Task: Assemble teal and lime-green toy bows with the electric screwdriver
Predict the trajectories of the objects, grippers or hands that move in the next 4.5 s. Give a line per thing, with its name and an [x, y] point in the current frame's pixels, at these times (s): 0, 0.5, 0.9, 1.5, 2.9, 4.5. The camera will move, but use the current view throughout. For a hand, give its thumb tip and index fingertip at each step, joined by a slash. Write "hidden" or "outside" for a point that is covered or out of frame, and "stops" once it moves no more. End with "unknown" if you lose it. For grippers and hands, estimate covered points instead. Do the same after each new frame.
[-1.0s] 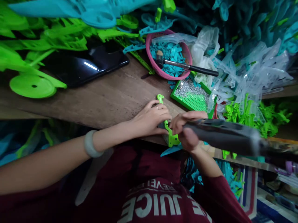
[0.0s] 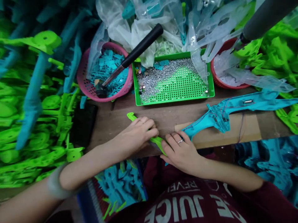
grey electric screwdriver: [265, 19] [265, 19] [265, 19] [265, 19] hidden [215, 193]
left hand: [148, 136]/[153, 138] [148, 138]/[153, 137] [149, 139]/[153, 138] [147, 141]/[151, 136] [167, 156]/[164, 146] [162, 160]/[168, 152]

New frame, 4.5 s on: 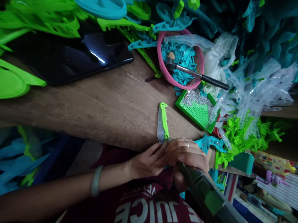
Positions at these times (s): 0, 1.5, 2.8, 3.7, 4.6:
grey electric screwdriver: [205, 193] [242, 112] hidden outside outside
teal toy bow with green limb: [205, 143] [205, 143] [205, 143] [190, 126] [187, 127]
left hand: [167, 162]/[176, 156] [171, 158]/[177, 150] [171, 158]/[176, 151] [189, 154]/[192, 126] [155, 109]/[159, 112]
right hand: [159, 172]/[158, 164] [230, 102]/[230, 100] unknown

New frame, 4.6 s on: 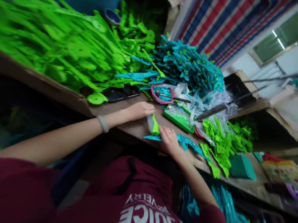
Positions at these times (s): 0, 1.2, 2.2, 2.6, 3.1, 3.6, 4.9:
teal toy bow with green limb: [181, 141] [167, 143] [172, 136] stops
long lime-green bow limb with disc: hidden [216, 160] [215, 161] [212, 150] [191, 135] [186, 125] hidden
left hand: [150, 112]/[152, 114] [154, 137]/[166, 134] [212, 160]/[211, 163] [214, 152]/[210, 157] [202, 145]/[200, 145] [187, 135]/[183, 141] unknown
right hand: [159, 135]/[158, 126] [222, 172]/[217, 174] [185, 171]/[179, 166] [223, 170]/[218, 167] [208, 150]/[203, 147] [199, 140]/[195, 145] unknown

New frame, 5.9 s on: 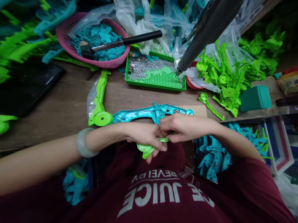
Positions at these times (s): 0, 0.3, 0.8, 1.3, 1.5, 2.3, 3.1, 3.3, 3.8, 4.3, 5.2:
long lime-green bow limb with disc: [153, 145] [154, 145] [153, 147] [155, 112] [153, 112] [171, 121] [175, 117] [175, 117] [179, 118] [181, 121] [183, 127]
right hand: [168, 138]/[168, 140] [168, 138]/[168, 141] [170, 136]/[168, 138] [181, 116]/[181, 120] [175, 123]/[176, 128] [182, 116]/[185, 121] [182, 113]/[179, 114] [181, 115]/[178, 114] [187, 119]/[185, 118] [187, 120]/[186, 119] [187, 126]/[182, 122]

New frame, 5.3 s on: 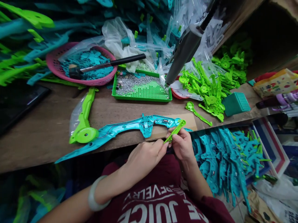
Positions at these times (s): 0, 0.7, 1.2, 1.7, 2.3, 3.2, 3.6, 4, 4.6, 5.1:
long lime-green bow limb with disc: [170, 136] [170, 135] [169, 133] [171, 133] [169, 134] [174, 140] [174, 141] [174, 141] [187, 132] [213, 105]
left hand: [166, 144]/[160, 150] [165, 144]/[158, 150] [165, 142]/[156, 150] [167, 141]/[158, 148] [165, 142]/[158, 149] [168, 149]/[161, 155] [169, 148]/[163, 158] [172, 145]/[166, 160] [180, 137]/[176, 138] [182, 122]/[181, 121]
right hand: [172, 136]/[168, 131] [171, 136]/[175, 131] [170, 135]/[171, 135] [172, 134]/[173, 133] [173, 137]/[172, 134] [177, 142]/[174, 137] [175, 141]/[172, 138] [181, 138]/[176, 136] [190, 134]/[183, 133] [225, 96]/[220, 100]

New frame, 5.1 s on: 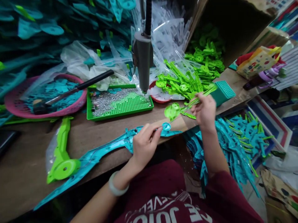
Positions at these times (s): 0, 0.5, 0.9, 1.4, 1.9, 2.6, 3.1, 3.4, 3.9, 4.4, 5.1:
long lime-green bow limb with disc: [191, 103] [166, 128] [164, 127] [164, 125] [162, 123] [161, 126] stops
small thin lime-green cover piece: [187, 114] [187, 114] [187, 114] [187, 114] [187, 106] stops
left hand: [163, 130]/[164, 128] [144, 147]/[145, 146] [147, 143]/[147, 149] [149, 140]/[150, 146] [148, 138]/[148, 143] [147, 137]/[148, 143] [147, 139]/[147, 145] [149, 142]/[149, 146] [145, 146]/[143, 149] [143, 139]/[141, 143] [141, 138]/[140, 142]
right hand: [199, 93]/[197, 97] [171, 115]/[175, 115] [165, 133]/[163, 132] [165, 130]/[161, 131] [181, 116]/[178, 114] [159, 132]/[161, 135] [157, 132]/[160, 133] [157, 132]/[159, 132] [156, 132]/[157, 133] [152, 142]/[155, 139] [148, 139]/[150, 142]

